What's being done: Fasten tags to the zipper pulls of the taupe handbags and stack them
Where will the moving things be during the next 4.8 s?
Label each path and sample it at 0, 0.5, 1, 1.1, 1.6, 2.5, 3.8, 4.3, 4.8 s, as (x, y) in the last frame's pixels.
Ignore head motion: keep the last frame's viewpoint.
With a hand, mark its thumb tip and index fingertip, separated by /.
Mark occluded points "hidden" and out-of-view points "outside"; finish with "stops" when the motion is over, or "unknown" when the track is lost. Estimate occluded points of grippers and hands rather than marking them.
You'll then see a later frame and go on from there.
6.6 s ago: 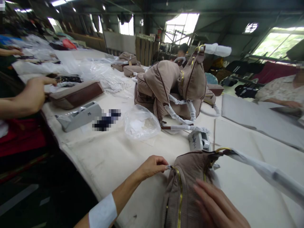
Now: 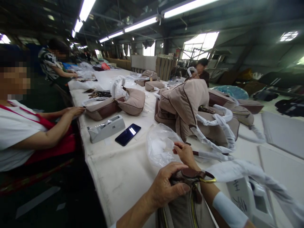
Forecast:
taupe corduroy handbag with gold zippers: (185, 206) (184, 208) (184, 208) (184, 208) (184, 208) outside outside outside outside
small white paper tag: hidden (172, 146) (170, 148) (171, 148) (160, 156) (172, 216) (179, 196) (181, 195) (181, 193)
left hand: (192, 188)/(191, 170) (172, 151)/(176, 142) (172, 147)/(171, 148) (172, 149)/(174, 149) (160, 158)/(161, 159) (172, 218)/(174, 213) (183, 192)/(180, 189) (186, 193)/(185, 187) (183, 193)/(185, 187)

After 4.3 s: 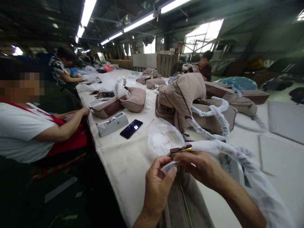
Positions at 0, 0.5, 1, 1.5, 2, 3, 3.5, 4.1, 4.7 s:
taupe corduroy handbag with gold zippers: (183, 199) (184, 200) (187, 200) (182, 201) (187, 197) (188, 199) (189, 207) (187, 200) (186, 200)
small white paper tag: (170, 167) (171, 166) (174, 166) (172, 166) (180, 168) (184, 170) (183, 170) (178, 169) (177, 171)
left hand: (174, 166)/(173, 162) (172, 166)/(173, 162) (173, 167)/(176, 165) (168, 157)/(173, 161) (178, 175)/(170, 168) (180, 173)/(173, 167) (181, 171)/(182, 173) (179, 172)/(181, 178) (179, 170)/(181, 178)
right hand: (182, 161)/(176, 163) (183, 164)/(178, 168) (187, 164)/(178, 162) (184, 167)/(177, 162) (232, 176)/(223, 167) (266, 211)/(270, 222) (224, 205)/(224, 213) (180, 171)/(192, 181) (182, 176)/(184, 185)

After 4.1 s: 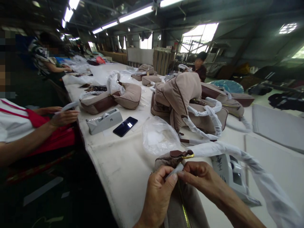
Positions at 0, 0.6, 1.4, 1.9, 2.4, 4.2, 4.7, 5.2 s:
taupe corduroy handbag with gold zippers: (183, 199) (181, 200) (169, 189) (165, 187) (173, 196) (167, 165) (167, 167) (198, 208)
small white paper tag: (176, 170) (177, 172) (178, 186) (178, 187) (179, 178) (238, 210) stops
small white paper tag: hidden hidden hidden hidden hidden hidden (175, 132) (184, 197)
left hand: (176, 173)/(178, 178) (176, 170)/(178, 179) (177, 185)/(178, 192) (176, 184)/(180, 192) (176, 180)/(178, 190) (146, 170)/(152, 164) (147, 170)/(148, 168) (169, 185)/(181, 191)
right hand: (178, 171)/(188, 181) (179, 176)/(181, 185) (171, 182)/(176, 188) (182, 171)/(186, 193) (181, 175)/(180, 177) (160, 139)/(159, 138) (171, 129)/(170, 131) unknown

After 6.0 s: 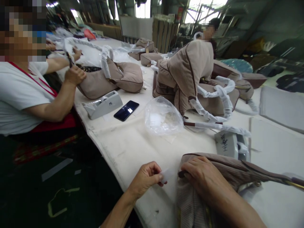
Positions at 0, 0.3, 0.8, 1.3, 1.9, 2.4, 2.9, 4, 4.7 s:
taupe corduroy handbag with gold zippers: (209, 193) (211, 196) (211, 193) (203, 190) (203, 189) (206, 191) (206, 190) (204, 189) (208, 190)
small white paper tag: (167, 175) (170, 176) (179, 173) (183, 165) (178, 159) (176, 159) (178, 158) (177, 160) (180, 165)
left hand: (164, 176)/(160, 176) (169, 177)/(164, 176) (177, 173)/(174, 172) (182, 160)/(181, 163) (183, 162)/(183, 161) (182, 161)/(182, 161) (180, 162)/(182, 164) (179, 162)/(181, 160) (181, 168)/(181, 165)
right hand: (187, 173)/(185, 178) (189, 169)/(188, 173) (188, 168)/(186, 173) (193, 157)/(186, 144) (184, 158)/(185, 165) (185, 158)/(185, 165) (184, 157)/(179, 154) (185, 159)/(186, 166) (194, 172)/(189, 176)

